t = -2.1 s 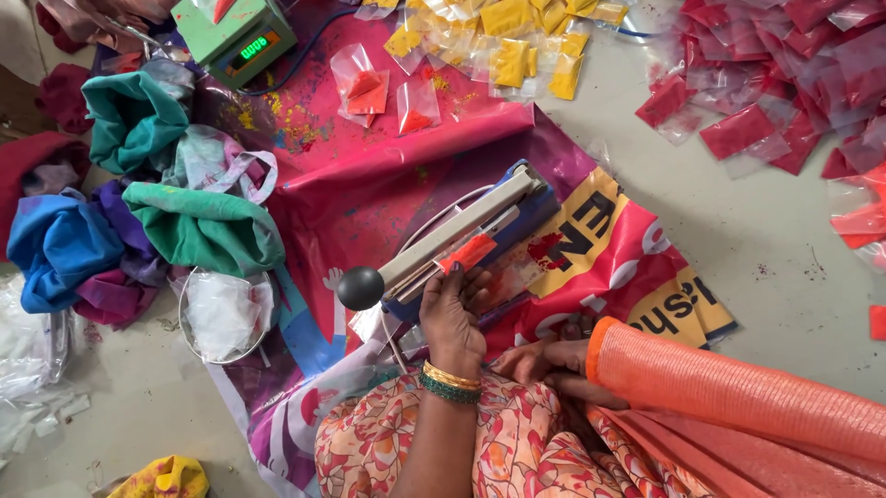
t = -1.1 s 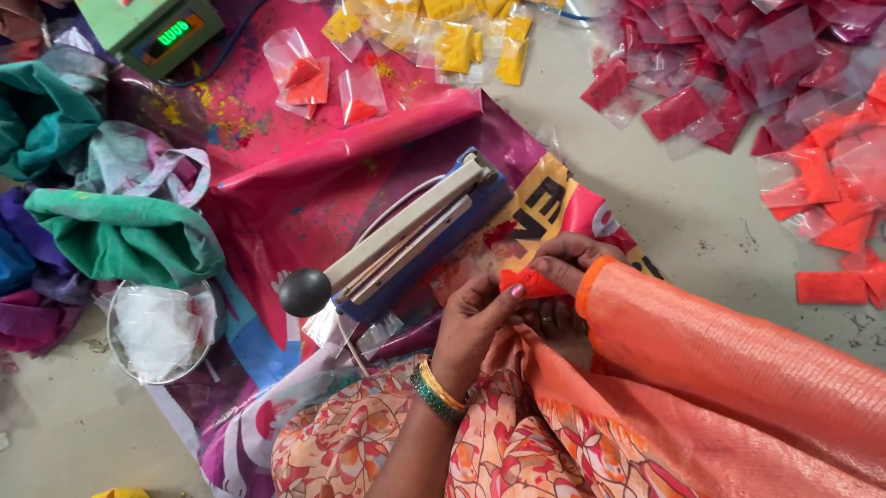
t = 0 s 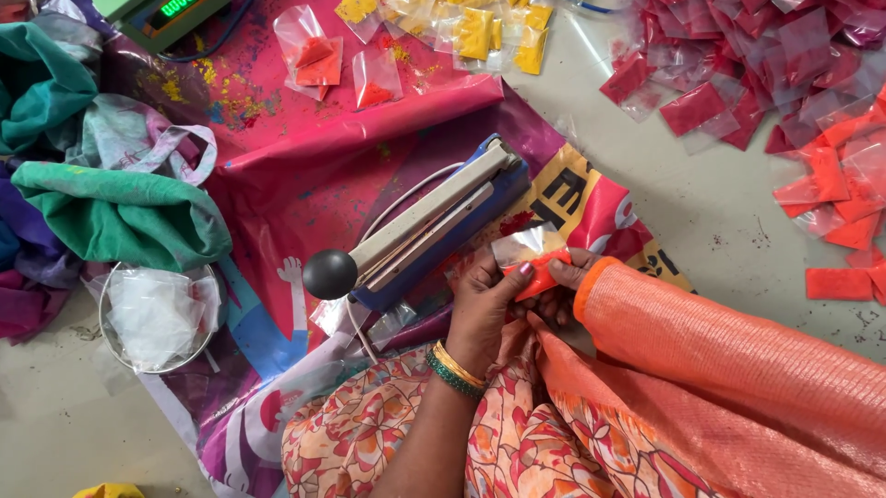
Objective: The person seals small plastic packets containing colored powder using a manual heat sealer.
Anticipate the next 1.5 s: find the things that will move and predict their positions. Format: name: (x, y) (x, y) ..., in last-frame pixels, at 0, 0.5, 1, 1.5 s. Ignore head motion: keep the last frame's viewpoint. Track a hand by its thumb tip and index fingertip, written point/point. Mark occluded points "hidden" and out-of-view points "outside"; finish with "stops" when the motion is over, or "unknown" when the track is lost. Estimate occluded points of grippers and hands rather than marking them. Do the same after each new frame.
small clear packet of orange powder: (533, 263) (536, 270) (535, 259) (598, 213)
left hand: (526, 268)/(528, 256) (532, 278)/(530, 269) (525, 269)/(528, 262) (465, 254)/(491, 247)
right hand: (553, 273)/(541, 271) (549, 280)/(538, 279) (575, 240)/(561, 242) (674, 182)/(659, 184)

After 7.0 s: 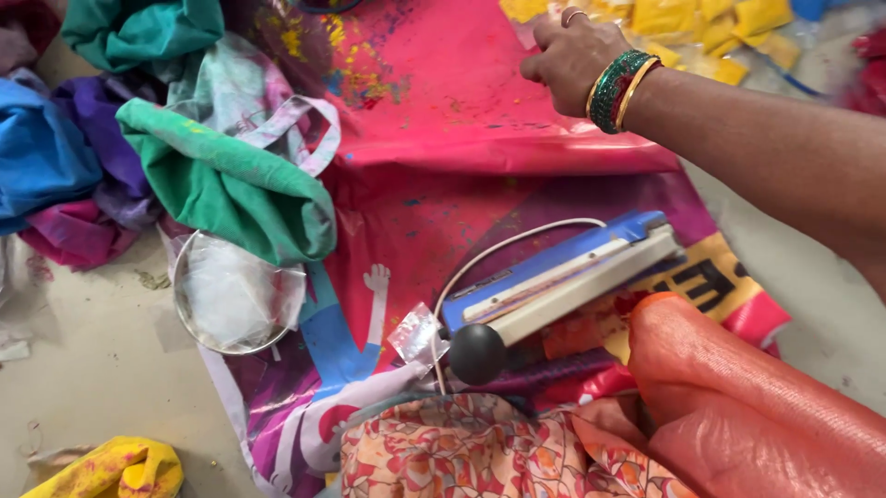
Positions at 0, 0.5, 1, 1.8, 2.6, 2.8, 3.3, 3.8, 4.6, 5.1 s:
small clear packet of orange powder: (548, 28) (571, 188) (592, 337) (650, 348) (659, 345) (668, 339) (687, 351) (720, 374) (713, 381) (721, 377)
right hand: (554, 81)/(529, 74) (729, 244)/(694, 226) (631, 383)/(589, 342) (696, 372)/(681, 340) (682, 338)/(677, 305) (683, 327)/(680, 315) (721, 347)/(713, 334) (757, 376)/(746, 368) (760, 381)/(753, 378) (754, 369)/(743, 359)

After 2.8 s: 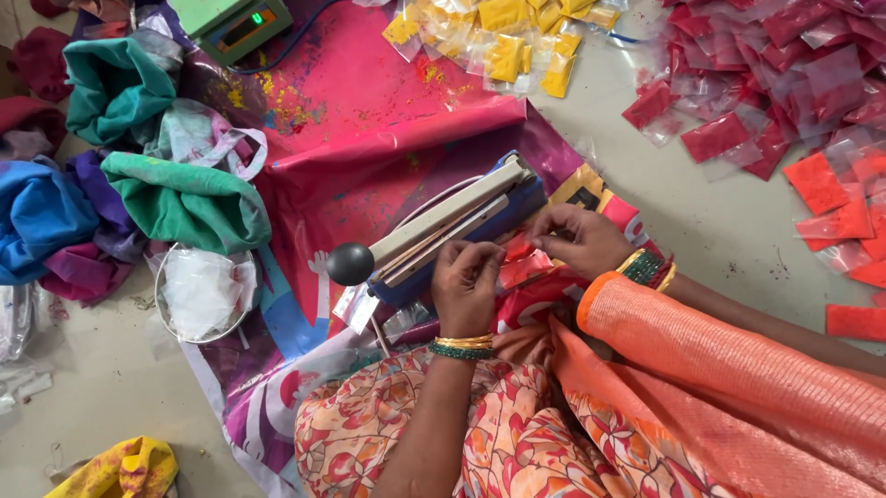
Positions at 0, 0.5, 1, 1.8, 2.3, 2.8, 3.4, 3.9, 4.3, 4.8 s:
small clear packet of orange powder: (519, 253) (520, 251) (535, 255) (534, 263) (544, 261) (493, 238) (541, 253) (544, 256) (538, 263) (534, 264)
left hand: (500, 256)/(497, 250) (496, 246)/(498, 243) (521, 261)/(520, 261) (518, 259)/(513, 266) (527, 265)/(531, 258) (483, 243)/(492, 237) (526, 261)/(537, 251) (524, 256)/(534, 247) stops
right hand: (540, 247)/(535, 239) (547, 243)/(541, 235) (555, 245)/(549, 243) (551, 245)/(550, 247) (553, 242)/(547, 238) (578, 276)/(575, 266) (560, 245)/(550, 223) (560, 257)/(562, 252) stops

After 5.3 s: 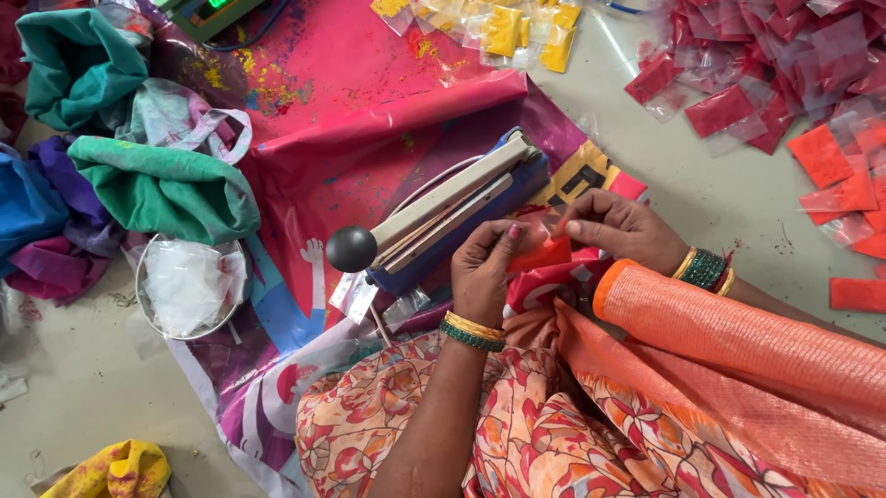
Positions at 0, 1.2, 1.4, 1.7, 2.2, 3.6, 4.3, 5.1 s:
small clear packet of orange powder: (539, 243) (545, 240) (547, 235) (549, 239) (528, 237) (456, 214) stops
left hand: (514, 230)/(523, 227) (525, 234)/(532, 231) (523, 234)/(531, 233) (520, 232)/(528, 232) (498, 233)/(504, 232) (401, 191)/(359, 191) (393, 199)/(363, 203) (388, 205)/(359, 199)
right hand: (577, 230)/(566, 224) (578, 229)/(574, 228) (581, 218)/(573, 217) (580, 218)/(567, 216) (545, 252)/(531, 240) (466, 210)/(458, 206) (467, 211)/(460, 211) (541, 340)/(533, 347)

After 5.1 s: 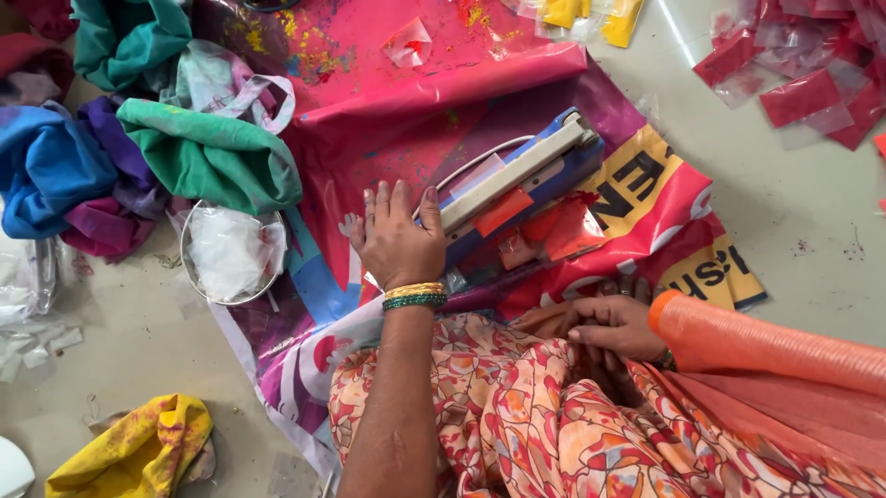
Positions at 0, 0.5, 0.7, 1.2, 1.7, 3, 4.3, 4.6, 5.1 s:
small clear packet of orange powder: (498, 205) (498, 205) (498, 205) (496, 214) (494, 215) (588, 261) (588, 260) (600, 264) hidden
left hand: (429, 192)/(400, 184) (438, 192)/(378, 168) (483, 255)/(450, 240) (483, 234)/(499, 245) (480, 231)/(487, 233) (574, 260)/(577, 259) (572, 272)/(564, 263) (578, 271)/(577, 260) (536, 236)/(534, 233)
right hand: (573, 334)/(564, 340) (563, 329)/(550, 333) (569, 331)/(553, 340) (579, 345)/(541, 331) (576, 345)/(545, 337) (611, 252)/(600, 251) (609, 270)/(597, 265) (617, 257)/(606, 254) (831, 163)/(821, 158)

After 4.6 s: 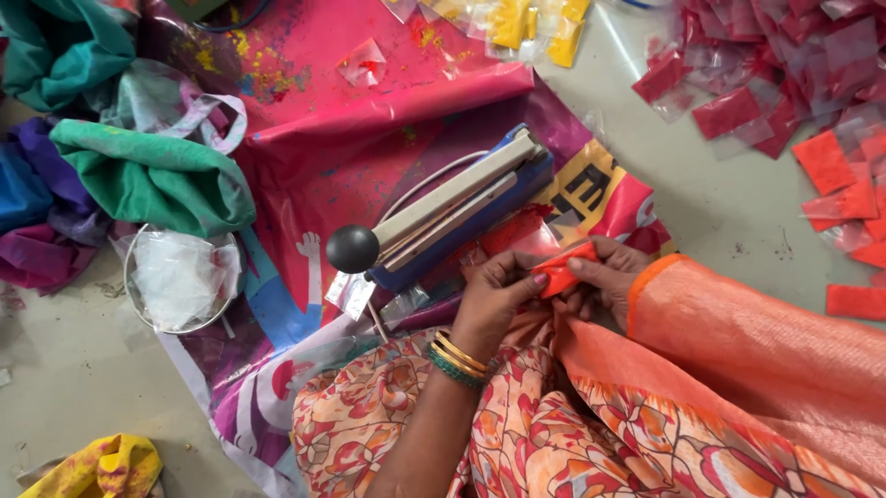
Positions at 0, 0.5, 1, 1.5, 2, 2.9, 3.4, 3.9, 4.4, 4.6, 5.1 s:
blue and cream heat sealer with black knob: (454, 206) (454, 206) (454, 206) (454, 206) (454, 206) (454, 206) (454, 206) (454, 206) (454, 206) (454, 206) (472, 195)
small clear packet of orange powder: (518, 234) (518, 234) (518, 234) (535, 239) (545, 240) (546, 259) (553, 273) (543, 251) (527, 242) (512, 247) (479, 241)
left hand: (541, 275)/(540, 264) (499, 242)/(498, 239) (499, 277)/(508, 243) (501, 255)/(508, 245) (519, 247)/(517, 239) (533, 254)/(533, 255) (532, 255)/(534, 256) (513, 243)/(517, 244) (477, 255)/(481, 261) (435, 276)/(442, 291) (414, 189)/(369, 166)
right hand: (579, 259)/(569, 256) (772, 162)/(762, 157) (629, 219)/(621, 209) (625, 234)/(616, 217) (585, 255)/(577, 215) (573, 259)/(566, 255) (579, 259)/(571, 256) (574, 250)/(568, 241) (544, 260)/(531, 252) (529, 260)/(515, 256) (491, 241)/(479, 235)

